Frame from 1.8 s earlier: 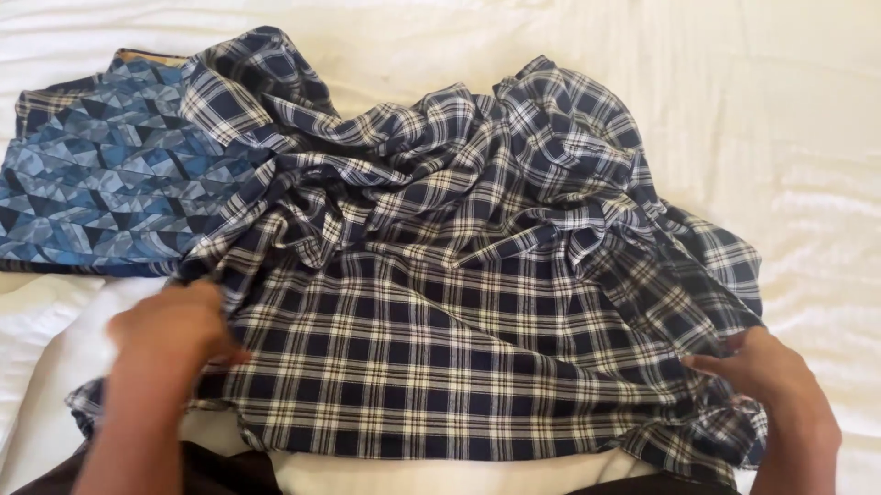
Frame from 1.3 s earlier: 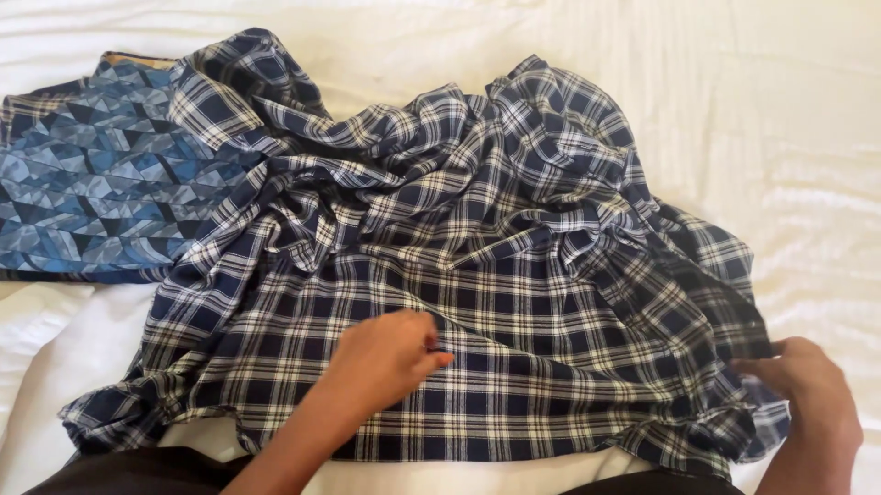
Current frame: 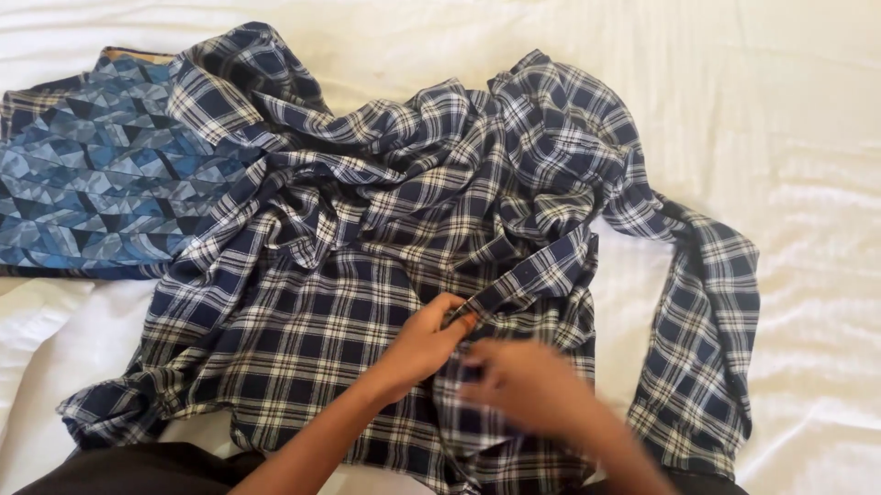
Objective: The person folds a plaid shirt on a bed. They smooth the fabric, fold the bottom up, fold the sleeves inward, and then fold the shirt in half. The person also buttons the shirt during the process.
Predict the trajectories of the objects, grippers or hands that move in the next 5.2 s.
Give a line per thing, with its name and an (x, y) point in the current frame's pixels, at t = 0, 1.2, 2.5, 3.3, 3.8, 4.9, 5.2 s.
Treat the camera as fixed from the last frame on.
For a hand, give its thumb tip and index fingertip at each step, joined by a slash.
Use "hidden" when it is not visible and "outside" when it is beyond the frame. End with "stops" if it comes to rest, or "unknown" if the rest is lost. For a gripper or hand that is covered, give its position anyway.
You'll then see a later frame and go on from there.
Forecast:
navy and white plaid shirt: (429, 256) (432, 258) (437, 253) (441, 252) (446, 254) (448, 246) (453, 246)
left hand: (471, 318)/(475, 318) (477, 353)/(433, 314) (447, 418)/(459, 354) (433, 301)/(412, 259) (437, 310)/(414, 266) (256, 353)/(170, 303) (230, 338)/(174, 306)
right hand: (458, 396)/(469, 371) (645, 378)/(658, 381) (638, 417)/(628, 394) (642, 301)/(646, 308) (570, 225)/(570, 226) (496, 412)/(485, 401) (428, 425)/(443, 409)

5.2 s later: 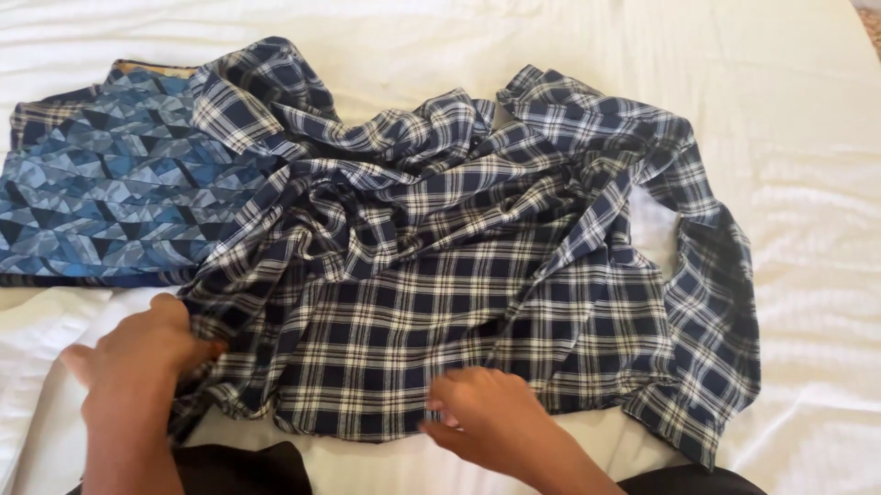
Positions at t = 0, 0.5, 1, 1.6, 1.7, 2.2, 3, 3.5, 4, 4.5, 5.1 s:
navy and white plaid shirt: (447, 252) (442, 252) (448, 253) (434, 246) (437, 246) (449, 243) (456, 248) (462, 250) (463, 249) (471, 251) (470, 246)
left hand: (221, 350)/(162, 319) (363, 289)/(339, 293) (305, 271)/(296, 263) (83, 165)/(135, 136) (132, 169)/(160, 146) (331, 302)/(346, 188) (340, 305)/(319, 233) (361, 250)/(341, 236) (315, 274)/(293, 252) (510, 434)/(497, 389) (454, 296)/(466, 274)
right hand: (429, 430)/(443, 413) (368, 238)/(351, 252) (360, 280)/(347, 288) (394, 283)/(388, 313) (388, 314)/(404, 333) (366, 299)/(362, 296) (467, 275)/(454, 222) (497, 270)/(502, 273) (508, 368)/(523, 352) (522, 370)/(513, 338) (505, 416)/(491, 369)

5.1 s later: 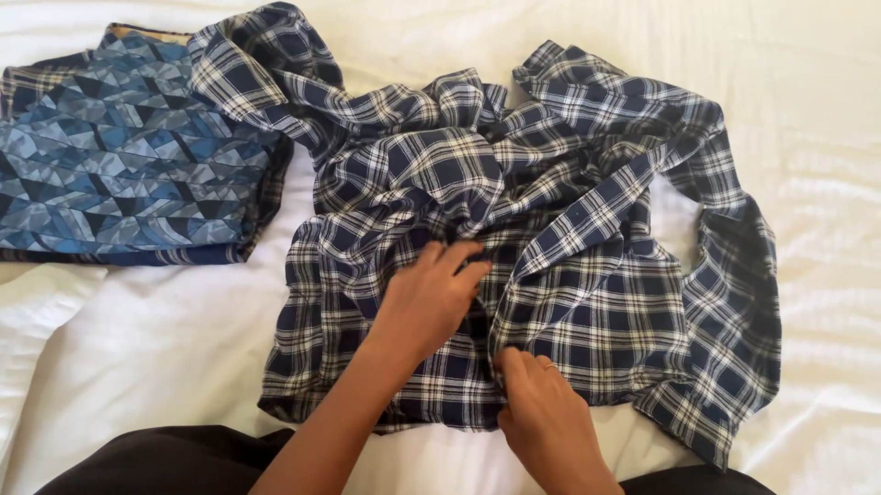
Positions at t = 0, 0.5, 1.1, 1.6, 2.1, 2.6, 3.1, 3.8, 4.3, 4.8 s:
navy and white plaid shirt: (485, 234) (489, 233) (513, 230) (494, 228) (484, 230) (503, 237) (488, 245) stops
left hand: (466, 286)/(479, 263) (458, 312)/(479, 301) (499, 272)/(498, 270) (517, 286)/(522, 260) (592, 191)/(565, 206) (506, 180)/(497, 153) (489, 414)/(470, 378) (482, 323)/(478, 304) (500, 312)/(493, 301) (503, 308)/(488, 293)
right hand: (514, 409)/(501, 361) (477, 400)/(503, 387) (488, 400)/(483, 378) (497, 410)/(488, 394) (657, 335)/(678, 354) (699, 363)/(724, 362) (511, 412)/(513, 394) (491, 356)/(515, 334) (524, 322)/(532, 310) (521, 319)/(522, 321)

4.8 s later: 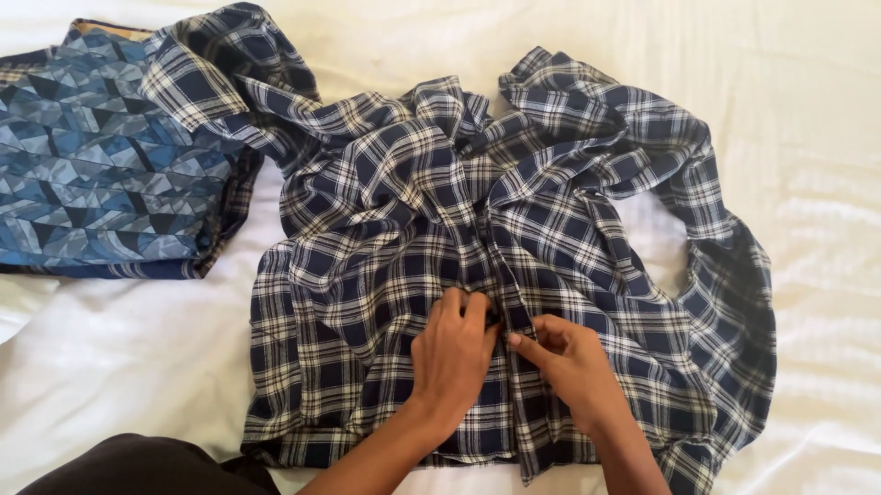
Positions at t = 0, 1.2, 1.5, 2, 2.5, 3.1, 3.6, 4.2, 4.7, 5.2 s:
left hand: (495, 326)/(480, 310) (505, 332)/(501, 319) (496, 332)/(500, 325) (497, 333)/(497, 327) (498, 331)/(494, 327) (501, 313)/(499, 334) (497, 330)/(496, 341) (498, 326)/(488, 339) (492, 323)/(480, 306) (549, 390)/(550, 339)
right hand: (514, 338)/(515, 340) (521, 336)/(537, 332) (516, 344)/(523, 331) (518, 333)/(513, 331) (518, 334)/(510, 334) (512, 335)/(508, 332) (501, 345)/(509, 338) (505, 335)/(506, 338) (516, 328)/(511, 320) (640, 374)/(669, 379)

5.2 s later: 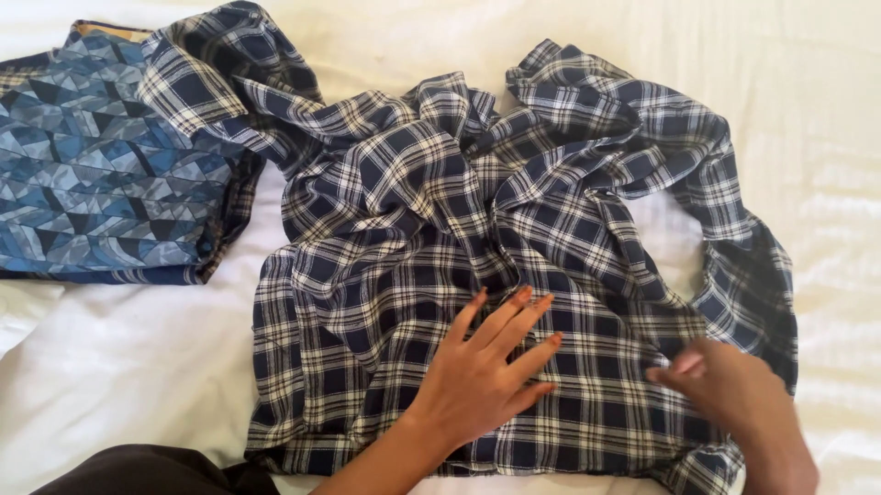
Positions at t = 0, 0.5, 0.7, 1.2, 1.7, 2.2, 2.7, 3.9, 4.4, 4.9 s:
left hand: (554, 395)/(555, 343) (535, 454)/(523, 317) (533, 454)/(523, 317) (535, 453)/(521, 321) (545, 431)/(522, 323) (296, 186)/(294, 225) (234, 91)/(195, 71) (259, 404)/(258, 398) (245, 432)/(242, 439) (479, 449)/(452, 383)
right hand: (649, 376)/(680, 381) (718, 365)/(777, 383) (711, 372)/(784, 362) (760, 357)/(763, 370) (740, 237)/(797, 201) (650, 318)/(675, 326) (668, 323)/(671, 330) (446, 441)/(451, 446) (442, 475)/(445, 471) (475, 414)/(512, 427)

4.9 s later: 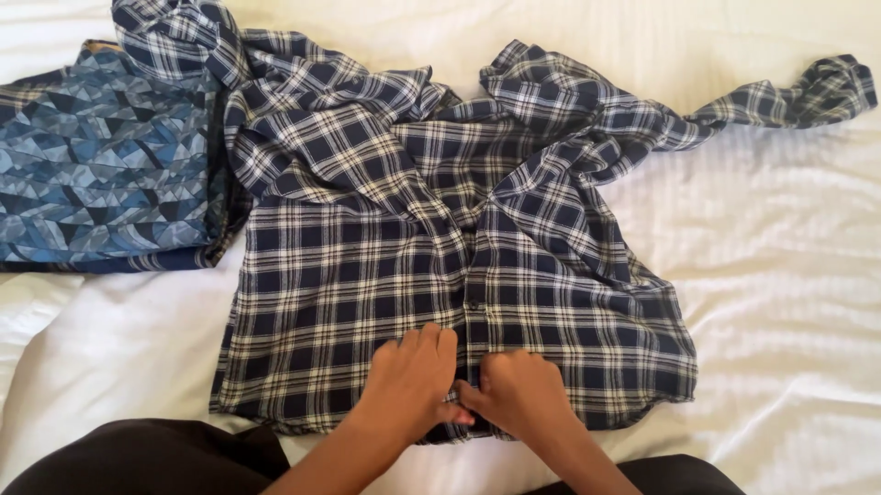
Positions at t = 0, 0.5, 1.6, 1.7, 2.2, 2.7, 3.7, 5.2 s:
left hand: (467, 417)/(440, 358) (437, 469)/(466, 383) (457, 428)/(462, 370) (442, 435)/(445, 365) outside/(468, 464) (430, 330)/(479, 296) (484, 425)/(464, 287) (481, 367)/(463, 289)
right hand: (462, 387)/(498, 396) (475, 399)/(495, 401) (519, 373)/(532, 385) (520, 373)/(537, 385) (465, 410)/(484, 410) (471, 330)/(507, 346) (503, 302)/(525, 321) (510, 326)/(484, 401)

